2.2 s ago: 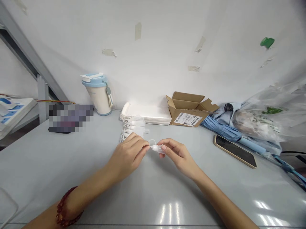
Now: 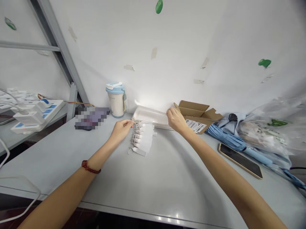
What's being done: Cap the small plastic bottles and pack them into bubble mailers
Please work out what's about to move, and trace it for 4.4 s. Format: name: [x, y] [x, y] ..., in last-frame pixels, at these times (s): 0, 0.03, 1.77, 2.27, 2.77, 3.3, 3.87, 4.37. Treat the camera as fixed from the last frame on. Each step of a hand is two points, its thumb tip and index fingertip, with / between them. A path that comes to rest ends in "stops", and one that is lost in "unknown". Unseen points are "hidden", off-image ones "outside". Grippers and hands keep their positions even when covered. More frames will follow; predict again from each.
white bubble mailer: [153, 110] [153, 107] [157, 136] [163, 156] [175, 151] [176, 153] [183, 143] [187, 146]
left hand: [136, 121]/[135, 126] [136, 121]/[135, 125] [140, 127]/[141, 120] [152, 136]/[153, 133] [158, 148]/[158, 133] [158, 151]/[155, 157] [148, 133]/[147, 132] [135, 126]/[136, 127]

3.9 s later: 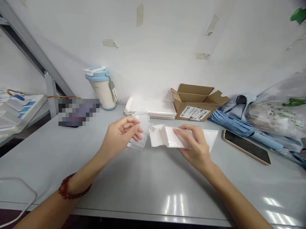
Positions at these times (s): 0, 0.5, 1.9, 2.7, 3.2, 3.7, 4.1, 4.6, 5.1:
small clear plastic bottle with keyring: hidden [140, 117] [141, 115] [141, 117] [141, 115] [141, 116] [151, 123] hidden hidden
left hand: [140, 126]/[139, 125] [127, 119]/[129, 120] [131, 117]/[132, 116] [137, 128]/[146, 128] [128, 120]/[135, 116] [130, 118]/[136, 112] [136, 124]/[143, 119] [144, 137]/[158, 129] [143, 138]/[156, 128]
right hand: [180, 139]/[174, 129] [178, 139]/[176, 126] [175, 142]/[177, 126] [174, 145]/[174, 129] [174, 141]/[176, 127] [174, 141]/[174, 127] [174, 141]/[174, 127] [174, 142]/[173, 128] [174, 144]/[173, 130]

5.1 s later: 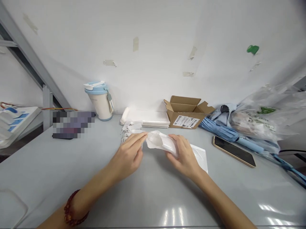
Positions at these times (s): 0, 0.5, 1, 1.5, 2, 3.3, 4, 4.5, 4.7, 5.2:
white bubble mailer: [178, 148] [177, 151] [179, 147] [179, 149] [176, 150] [176, 157] [166, 160] [165, 164] [168, 158] [166, 164]
small clear plastic bottle with keyring: [135, 126] [135, 126] [135, 126] [132, 122] [151, 146] hidden hidden hidden hidden hidden
left hand: [139, 147]/[151, 136] [141, 146]/[150, 141] [119, 133]/[125, 133] [118, 127]/[123, 124] [147, 157]/[156, 153] [144, 144]/[147, 138] [153, 163]/[149, 163] [156, 165]/[153, 163] [154, 164]/[154, 160] [154, 161]/[152, 161]
right hand: [169, 151]/[167, 138] [166, 154]/[164, 141] [169, 150]/[168, 138] [168, 150]/[166, 139] [167, 153]/[164, 141] [166, 158]/[162, 146] [163, 167]/[157, 148] [162, 169]/[153, 148] [163, 165]/[157, 145] [159, 170]/[152, 148]

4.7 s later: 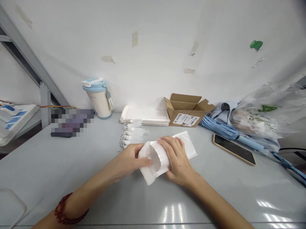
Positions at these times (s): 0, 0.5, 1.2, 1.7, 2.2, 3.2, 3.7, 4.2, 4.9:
white bubble mailer: [167, 156] [166, 162] [173, 144] [176, 146] [195, 150] [187, 146] [185, 146] [182, 143] [180, 140]
left hand: [153, 162]/[153, 158] [154, 159]/[152, 159] [148, 149]/[153, 142] [151, 153]/[162, 143] [160, 148]/[164, 150] unknown
right hand: [163, 163]/[157, 143] [159, 168]/[152, 146] [174, 149]/[163, 146] [176, 151]/[165, 148] [169, 143]/[167, 145] [165, 133]/[163, 132] [164, 132]/[164, 135] [161, 131]/[164, 135] [166, 130]/[166, 132]

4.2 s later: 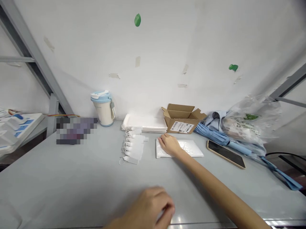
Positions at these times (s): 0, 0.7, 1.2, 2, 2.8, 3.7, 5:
white bubble mailer: [145, 122] [145, 122] [145, 122] [143, 122] [145, 124] [161, 140] [169, 147]
left hand: [168, 196]/[172, 203] [166, 164]/[166, 156] [166, 161]/[164, 150] [167, 161]/[165, 150] [166, 161]/[165, 149] [145, 143]/[148, 137] [152, 145]/[149, 154]
right hand: [160, 138]/[162, 141] [164, 137]/[165, 138] [163, 133]/[165, 135] [160, 127]/[159, 128] [166, 133]/[160, 129] [164, 154]/[164, 134] [167, 153]/[168, 136]

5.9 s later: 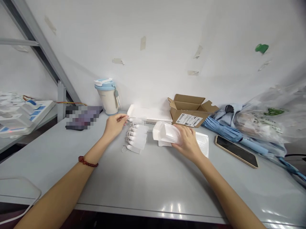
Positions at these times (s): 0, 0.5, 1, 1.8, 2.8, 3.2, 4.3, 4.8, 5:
small clear plastic bottle with keyring: [137, 121] [150, 131] hidden hidden hidden hidden hidden hidden hidden
small clear plastic bottle with keyring: hidden hidden [139, 122] [140, 112] [156, 130] hidden hidden hidden hidden
small clear plastic bottle with keyring: hidden hidden [140, 126] [140, 126] [139, 124] [139, 123] [152, 130] [158, 136] hidden
left hand: [129, 117]/[129, 117] [145, 127]/[148, 128] [128, 118]/[132, 116] [130, 115]/[138, 111] [148, 129]/[154, 129] [133, 122]/[134, 122] [147, 127]/[148, 129] [153, 136]/[157, 136] [154, 138]/[158, 139]

